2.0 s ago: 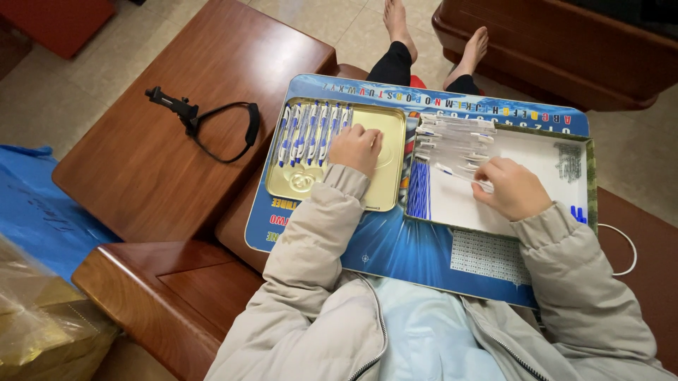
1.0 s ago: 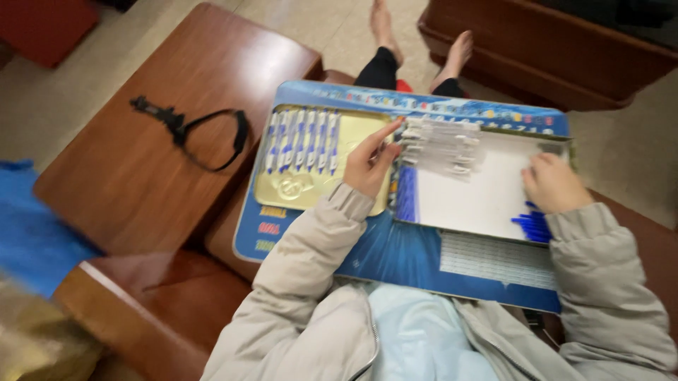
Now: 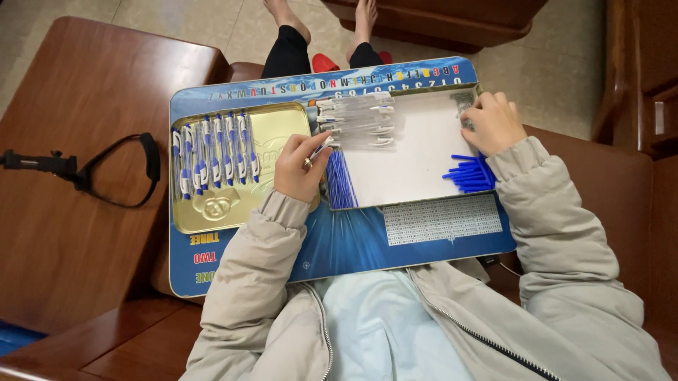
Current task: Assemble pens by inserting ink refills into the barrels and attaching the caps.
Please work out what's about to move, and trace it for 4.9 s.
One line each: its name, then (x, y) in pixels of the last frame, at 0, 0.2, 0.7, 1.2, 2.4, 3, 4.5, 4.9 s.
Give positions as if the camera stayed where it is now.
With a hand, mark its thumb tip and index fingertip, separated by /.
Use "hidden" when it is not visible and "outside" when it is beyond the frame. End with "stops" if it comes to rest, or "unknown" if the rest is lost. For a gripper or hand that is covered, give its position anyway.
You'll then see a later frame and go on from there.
clear pen barrel: (317, 153) (318, 151) (333, 160) (332, 164) (344, 173) (343, 176) (328, 166) (328, 166)
small metal spring: hidden (465, 127) hidden hidden (367, 163) (365, 166) hidden hidden
left hand: (327, 148)/(329, 131) (328, 147)/(329, 131) (343, 157)/(345, 141) (345, 162)/(344, 144) (357, 170)/(362, 161) (360, 175)/(364, 163) (346, 158)/(344, 149) (346, 159)/(343, 149)
right hand: (463, 131)/(467, 122) (459, 133)/(461, 127) (461, 130)/(464, 129) (462, 134)/(460, 137) (373, 165)/(368, 159) (368, 165)/(365, 159) (368, 185)/(357, 179) (382, 183)/(370, 177)

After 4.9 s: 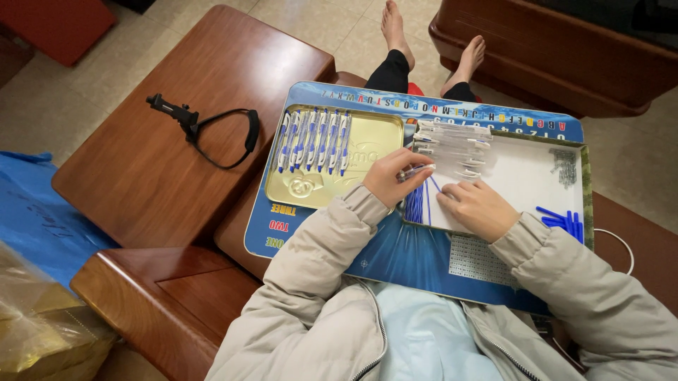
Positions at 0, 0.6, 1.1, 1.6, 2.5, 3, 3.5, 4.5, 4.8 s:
thin blue ink refill: (436, 187) (450, 185) (451, 178) (455, 177) (446, 179) hidden hidden hidden hidden
blue pen plunger cap: hidden hidden hidden hidden hidden hidden hidden (524, 172) (466, 179)
left hand: (433, 170)/(433, 160) (432, 171)/(432, 160) (431, 171)/(433, 166) (430, 179)/(430, 176) (436, 184)/(437, 172) (432, 181)/(436, 169) (433, 178)/(437, 169) (424, 182)/(432, 171) (431, 184)/(435, 178)
right hand: (451, 209)/(440, 199) (456, 198)/(456, 189) (457, 186)/(450, 178) (479, 184)/(473, 176) (466, 180)/(460, 179) (492, 197)/(497, 185) (533, 190)/(532, 190) (523, 181)/(521, 172) (477, 180)/(480, 171)

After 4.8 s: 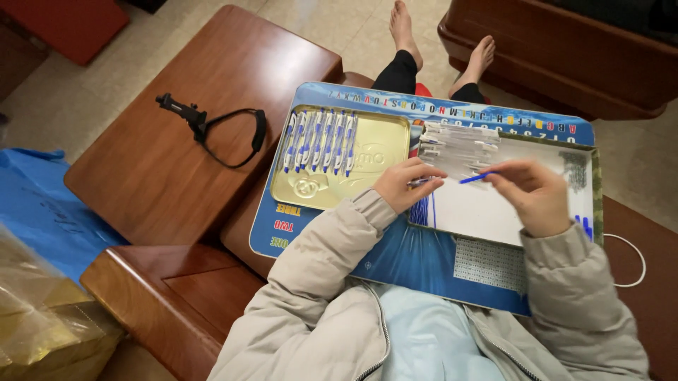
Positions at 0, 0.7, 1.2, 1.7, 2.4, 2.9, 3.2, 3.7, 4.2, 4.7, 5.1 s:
clear pen barrel: (420, 182) (423, 188) (422, 188) (424, 188) (424, 187) (423, 186) (423, 186) (433, 183) (428, 185) (438, 183) (438, 181)
blue pen plunger cap: (476, 178) (458, 186) (456, 187) (448, 189) hidden hidden hidden (457, 189) (455, 198) (465, 188) (462, 184)
left hand: (440, 183)/(444, 176) (448, 190)/(449, 183) (448, 191)/(448, 183) (448, 190)/(448, 184) (446, 190)/(445, 182) (446, 191)/(445, 182) (446, 190)/(444, 182) (443, 187)/(442, 178) (449, 196)/(447, 188) (445, 189)/(443, 179) (446, 186)/(448, 176)
right hand: (487, 179)/(490, 170) (468, 190)/(474, 180) (463, 192)/(467, 183) (452, 194)/(446, 185) (452, 196)/(442, 182) (454, 197)/(442, 181) (453, 198)/(442, 180) (463, 195)/(458, 183) (460, 206)/(458, 195) (474, 186)/(455, 180) (467, 191)/(460, 179)

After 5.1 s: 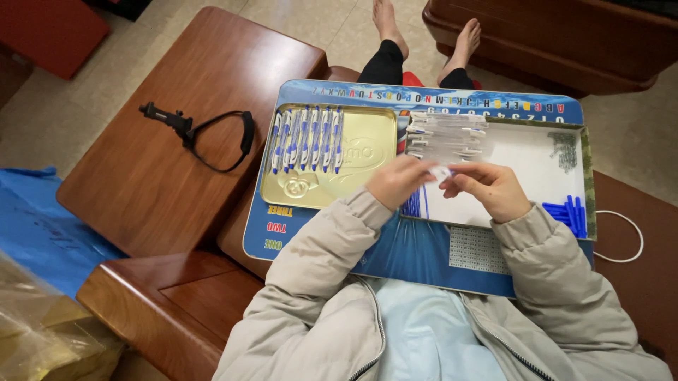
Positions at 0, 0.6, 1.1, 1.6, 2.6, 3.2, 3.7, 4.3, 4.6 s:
clear pen barrel: (426, 170) (369, 140) (356, 137) (364, 138) (347, 128) (350, 128) (341, 136) stops
blue pen plunger cap: (450, 173) (379, 127) (357, 124) (367, 123) (350, 108) (352, 108) (346, 110) stops
clear pen barrel: hidden hidden hidden hidden hidden hidden (448, 116) (445, 118) (437, 132)
left hand: (435, 175)/(436, 165) (371, 145)/(372, 134) (368, 145)/(363, 145) (367, 145)/(364, 142) (362, 141)/(349, 130) (374, 142)/(359, 123) (379, 143)/(373, 129) (382, 150)/(377, 134) (382, 149)/(378, 134)
right hand: (456, 179)/(448, 167) (455, 175)/(440, 169) (455, 175)/(441, 170) (453, 177)/(440, 173) (451, 180)/(437, 176) (483, 149)/(481, 138) (456, 116)/(458, 111) (454, 121)/(455, 115) (439, 141)/(445, 131)

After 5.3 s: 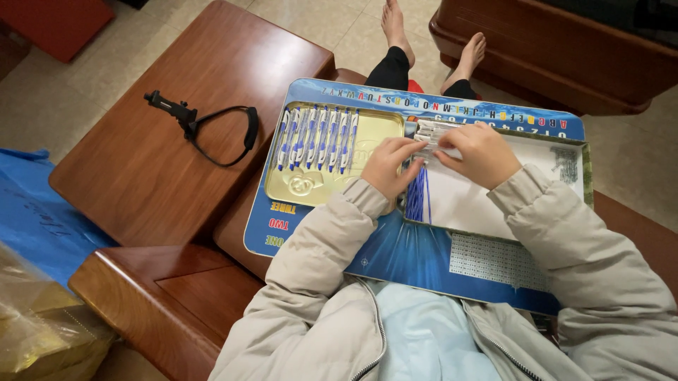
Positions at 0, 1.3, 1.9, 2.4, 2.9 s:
clear pen barrel: (430, 151) (425, 160) (427, 168) stops
small metal spring: hidden hidden hidden (591, 136) (494, 176)
left hand: (421, 159)/(427, 143) (423, 162)/(430, 156) (428, 173)/(435, 165) stops
right hand: (436, 153)/(442, 146) (570, 129)/(573, 133) (556, 166)/(559, 166) (592, 142)/(596, 132) (499, 175)/(496, 165)

